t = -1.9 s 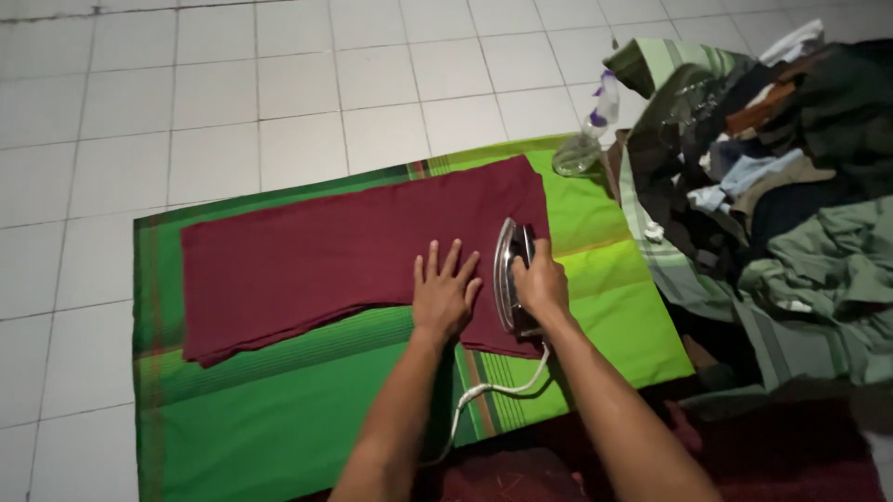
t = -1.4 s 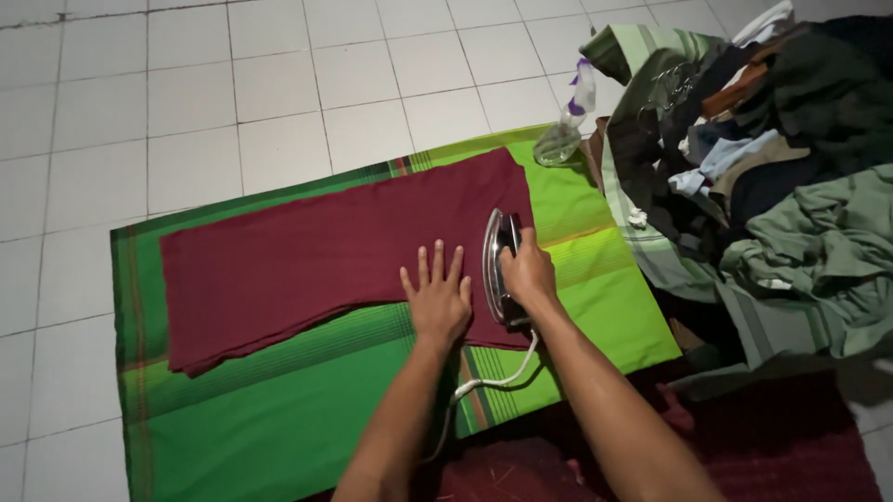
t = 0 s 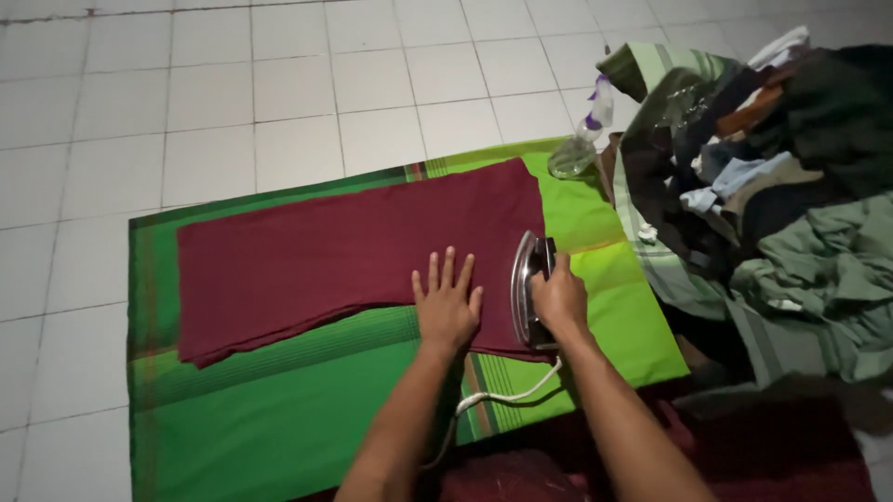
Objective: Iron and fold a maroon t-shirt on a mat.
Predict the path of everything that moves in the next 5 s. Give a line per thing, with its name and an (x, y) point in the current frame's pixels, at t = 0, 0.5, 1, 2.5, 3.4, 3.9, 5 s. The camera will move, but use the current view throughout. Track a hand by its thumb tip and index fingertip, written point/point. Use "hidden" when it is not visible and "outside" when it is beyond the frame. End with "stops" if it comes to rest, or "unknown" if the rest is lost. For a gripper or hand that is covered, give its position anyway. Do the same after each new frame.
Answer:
clothes iron with black handle: (534, 290) (563, 283) (495, 284) (494, 310) (491, 291) (485, 304) (480, 301)
left hand: (478, 287)/(468, 254) (476, 308)/(453, 261) (445, 295)/(427, 258) (423, 291)/(422, 273) (416, 287)/(410, 265) stops
right hand: (537, 272)/(555, 257) (564, 272)/(582, 252) (481, 265)/(507, 262) (499, 311)/(496, 291) (488, 288)/(494, 276) (488, 307)/(489, 293) (484, 304)/(485, 295)

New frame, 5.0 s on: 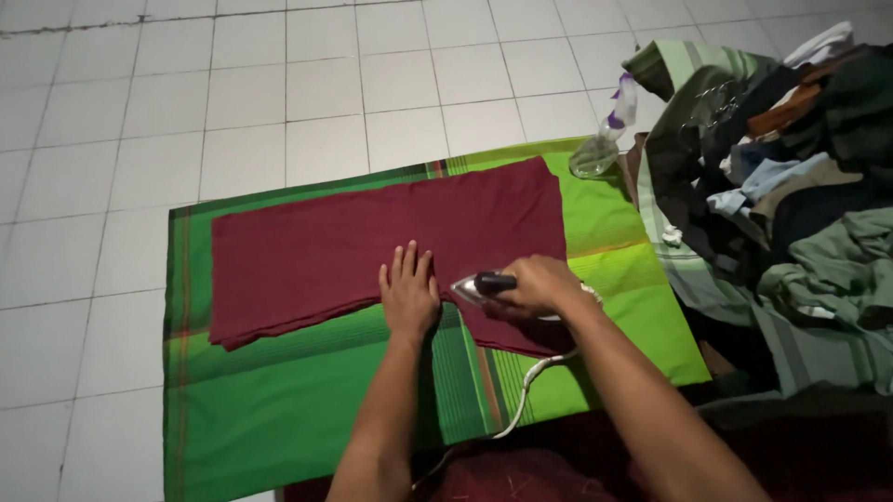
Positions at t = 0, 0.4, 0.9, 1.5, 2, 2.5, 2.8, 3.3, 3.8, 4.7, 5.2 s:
clothes iron with black handle: (497, 293) (513, 323) (501, 280) (522, 310) (459, 236) (487, 217) (496, 224) (501, 216) (517, 205) (527, 207) (538, 211)
left hand: (434, 278)/(427, 251) (432, 277)/(427, 250) (432, 276)/(427, 250) (430, 257)/(422, 247) (399, 237)/(384, 213) (413, 237)/(387, 211) (414, 238)/(387, 211) (413, 238)/(386, 210) (417, 228)/(390, 200) (481, 204)/(465, 174) (481, 204)/(464, 174)
right hand: (500, 296)/(502, 287) (516, 326)/(512, 312) (504, 283)/(504, 271) (520, 305)/(524, 294) (447, 220)/(457, 210) (483, 193)/(499, 192) (492, 203)/(510, 199) (501, 192)/(519, 189) (516, 177)/(533, 175) (523, 181)/(536, 183) (539, 182)/(554, 187)

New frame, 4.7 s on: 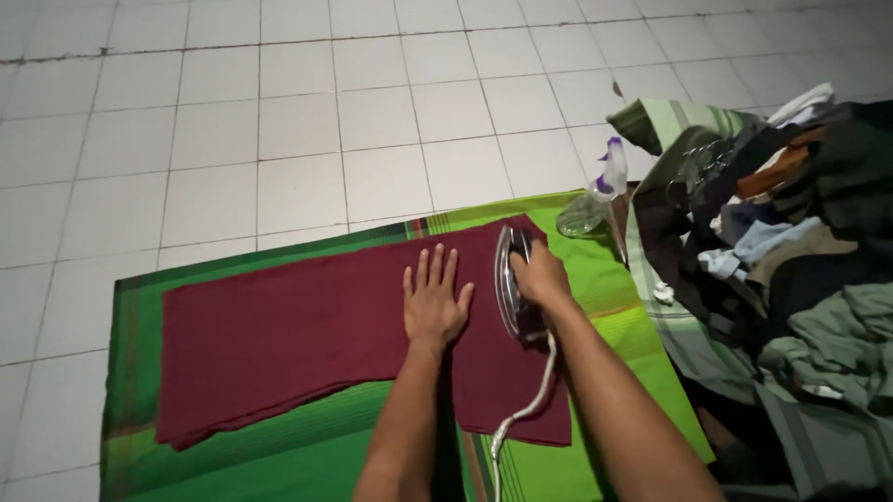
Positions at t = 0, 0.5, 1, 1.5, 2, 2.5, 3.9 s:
clothes iron with black handle: (518, 282) (529, 287) (544, 292) (565, 319) (393, 339) (283, 425) (197, 478)
left hand: (469, 284)/(451, 249) (469, 283)/(449, 249) (468, 285)/(449, 250) (423, 312)/(403, 278) (264, 373)/(233, 351) (153, 437)/(137, 414) outside
right hand: (513, 255)/(526, 254) (530, 257)/(546, 259) (547, 261)/(560, 267) (568, 287)/(578, 296) (387, 301)/(394, 316) (276, 382)/(276, 403) (156, 446)/(181, 429)

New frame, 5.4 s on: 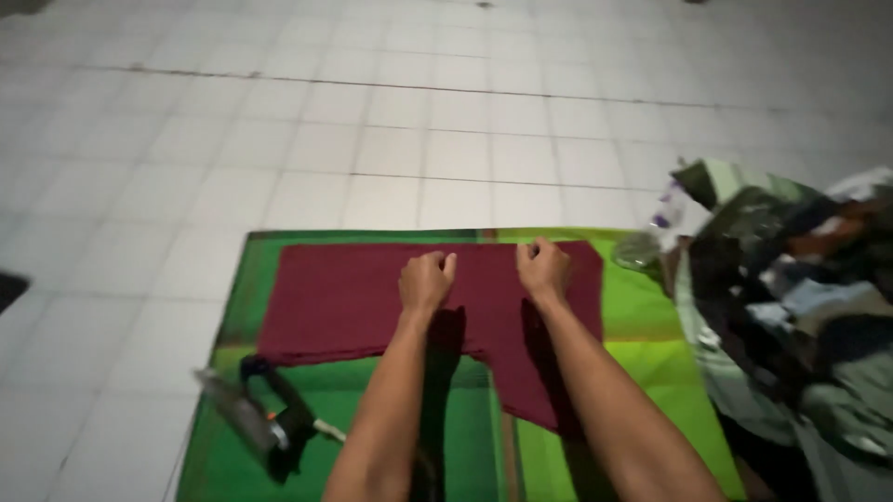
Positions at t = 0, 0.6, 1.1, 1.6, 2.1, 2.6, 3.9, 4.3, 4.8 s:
clear spray bottle with purple nozzle: (647, 237) (647, 237) (652, 252) (588, 313) (563, 347) (560, 372) (561, 426) (622, 327) (655, 263)
left hand: (453, 254)/(445, 258) (610, 271)/(601, 252) (633, 278)/(629, 235) (569, 330)/(549, 304) (508, 326)/(491, 287) (493, 319)/(476, 284) (525, 322)/(512, 288) (532, 316)/(518, 280) (647, 289)/(638, 259)
right hand: (522, 245)/(532, 253) (654, 224)/(690, 219) (653, 240)/(709, 231) (601, 277)/(626, 271) (565, 304)/(580, 294) (561, 329)/(573, 318) (561, 394)/(581, 385) (629, 300)/(658, 293) (654, 242)/(696, 230)

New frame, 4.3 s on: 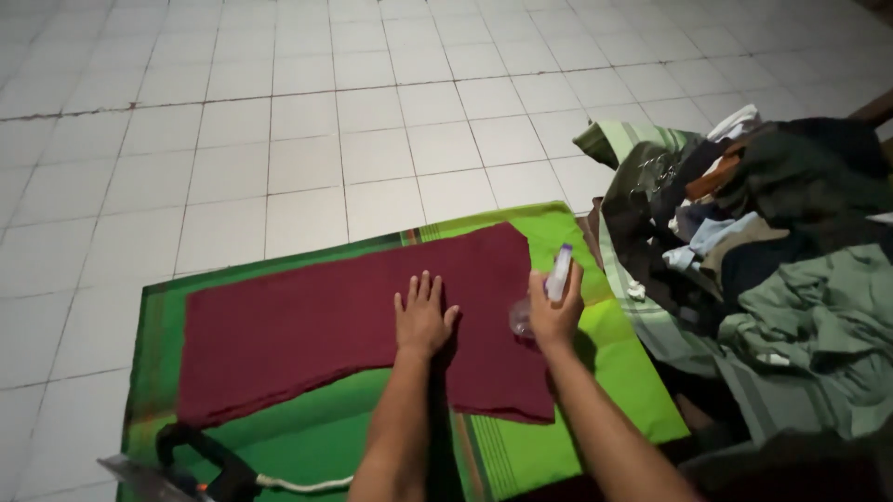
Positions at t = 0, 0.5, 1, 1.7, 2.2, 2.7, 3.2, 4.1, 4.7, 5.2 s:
clothes iron with black handle: (188, 470) (188, 470) (188, 470) (188, 470) (188, 470) (188, 470) (188, 470) (188, 470) (189, 460) (255, 388)
clear spray bottle with purple nozzle: (539, 300) (561, 232) (565, 202) (566, 215) (558, 205) (554, 206) (571, 198) stops
left hand: (456, 308)/(437, 276) (553, 260)/(541, 234) (563, 224)/(553, 209) (547, 237)/(542, 203) (549, 238)/(543, 206) (540, 239)/(540, 204) (533, 237)/(526, 218) (127, 396)/(127, 399) (95, 500)/outside (157, 404)/(160, 408)
right hand: (535, 275)/(560, 263) (552, 215)/(584, 197) (553, 192)/(586, 174) (554, 211)/(574, 198) (544, 200)/(564, 191) (549, 212)/(571, 194) (575, 226)/(599, 206) (219, 408)/(227, 392) (207, 426)/(217, 393) (277, 349)/(288, 321)

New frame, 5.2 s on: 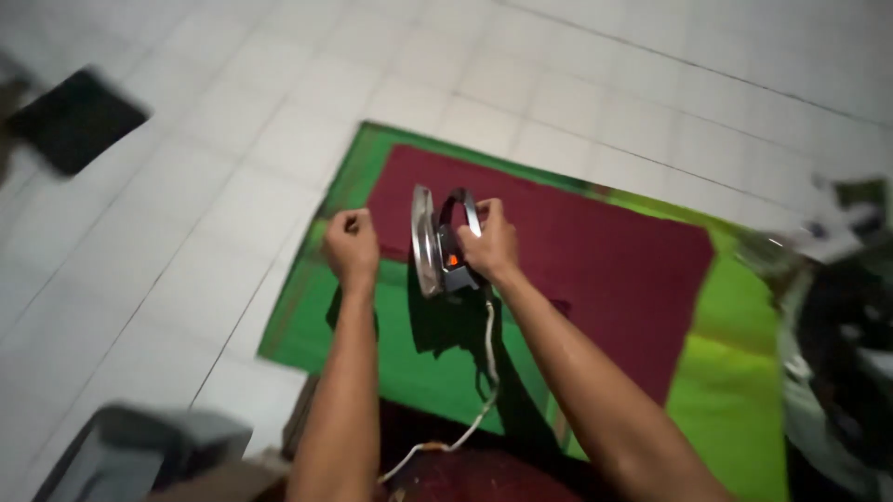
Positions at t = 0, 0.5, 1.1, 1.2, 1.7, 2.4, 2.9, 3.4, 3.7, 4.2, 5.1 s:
clothes iron with black handle: (444, 244) (660, 280) (679, 265) (673, 266) (677, 260) (692, 274) (711, 268) (722, 267) (725, 291) (728, 306) (741, 299)
left hand: (362, 210)/(359, 214) (589, 242)/(590, 234) (612, 291)/(617, 256) stops
right hand: (463, 224)/(482, 207) (656, 263)/(687, 248) (664, 246)/(689, 239) (661, 251)/(685, 243) (669, 244)/(696, 234) (682, 259)/(709, 251) (703, 257)/(733, 248) (721, 254)/(754, 247) (728, 279)/(762, 273) (733, 293)/(769, 289) (750, 284)/(785, 284)

